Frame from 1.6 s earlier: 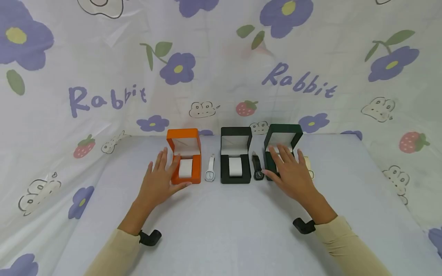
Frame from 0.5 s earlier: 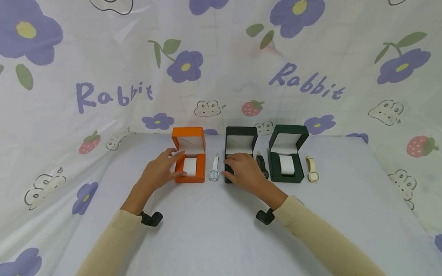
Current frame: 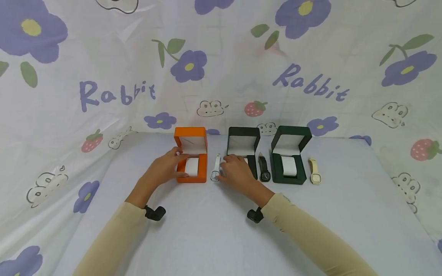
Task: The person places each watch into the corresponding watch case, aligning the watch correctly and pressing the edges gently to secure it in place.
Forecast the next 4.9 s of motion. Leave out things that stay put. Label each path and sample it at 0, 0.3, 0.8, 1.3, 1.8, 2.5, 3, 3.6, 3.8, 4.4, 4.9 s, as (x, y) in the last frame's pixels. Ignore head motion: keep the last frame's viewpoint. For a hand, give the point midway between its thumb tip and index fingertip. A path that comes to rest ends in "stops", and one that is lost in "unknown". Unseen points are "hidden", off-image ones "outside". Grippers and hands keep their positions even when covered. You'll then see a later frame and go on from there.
white wristwatch: (215, 172) (215, 172) (214, 171) (214, 170) (217, 169) (226, 166) (241, 167) (248, 169) (246, 171) (241, 172) (242, 173)
white watch cushion: (192, 166) (192, 166) (192, 166) (192, 167) (192, 166) (195, 163) (214, 169) (231, 174) stops
left hand: (195, 165) (197, 164) (198, 166) (197, 166) (198, 164) (201, 160) (217, 165) (232, 168) stops
right hand: (223, 170) (221, 172) (220, 173) (220, 171) (221, 168) (227, 164) (240, 164) (246, 167) stops

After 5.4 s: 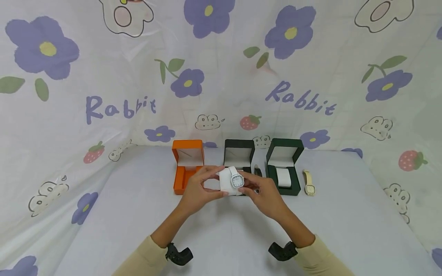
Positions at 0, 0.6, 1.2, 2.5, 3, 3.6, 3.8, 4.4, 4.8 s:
white watch cushion: (227, 181) (229, 181) (229, 180) (234, 186) stops

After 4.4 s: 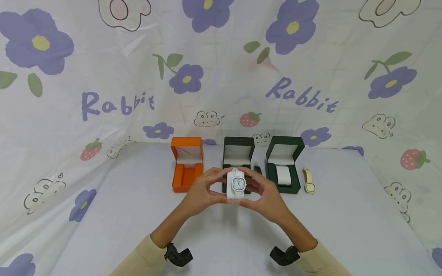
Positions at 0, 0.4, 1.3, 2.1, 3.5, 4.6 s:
white wristwatch: (238, 184) (239, 185) (237, 183) (236, 186) (215, 181) (193, 170)
white watch cushion: (235, 185) (235, 185) (235, 184) (234, 186) (214, 183) (193, 173)
left hand: (235, 180) (235, 180) (236, 180) (234, 181) (215, 179) (195, 169)
right hand: (239, 180) (239, 178) (237, 177) (236, 180) (221, 180) (201, 169)

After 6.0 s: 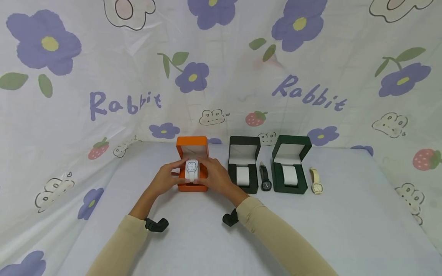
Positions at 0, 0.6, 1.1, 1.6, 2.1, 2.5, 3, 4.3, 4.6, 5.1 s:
orange watch box: (193, 163) (193, 163) (193, 163) (193, 163) (193, 163) (192, 165) (193, 168) (192, 171) stops
left hand: (195, 166) (195, 167) (195, 168) (190, 168) (191, 172) stops
right hand: (201, 167) (201, 168) (203, 167) (213, 145) (208, 142) (207, 144) (204, 150) (202, 157) (203, 159) (203, 163)

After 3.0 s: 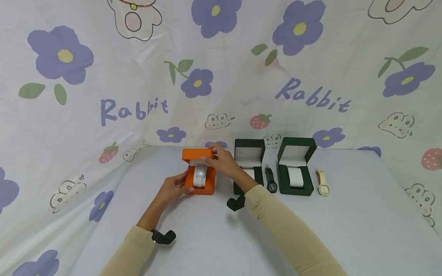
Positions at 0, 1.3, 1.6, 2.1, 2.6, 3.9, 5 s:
left hand: (198, 176) (198, 176) (197, 176) (198, 177) (198, 177) (198, 178) (200, 166)
right hand: (209, 152) (208, 160) (208, 161) (208, 166) (209, 171) (209, 175) (230, 175)

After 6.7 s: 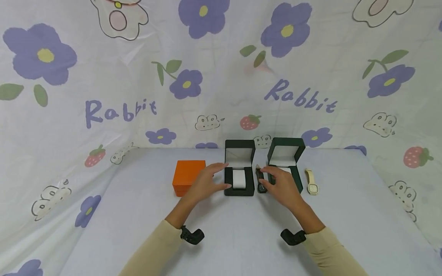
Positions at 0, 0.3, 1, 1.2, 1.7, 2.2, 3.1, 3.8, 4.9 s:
black wristwatch: (261, 183) (261, 183) (261, 183) (258, 174) (257, 175) (257, 175) (260, 179) (264, 177) (253, 177)
left hand: (232, 171) (235, 172) (239, 173) (239, 174) (239, 175) (239, 178) (239, 175) (240, 172) (245, 171)

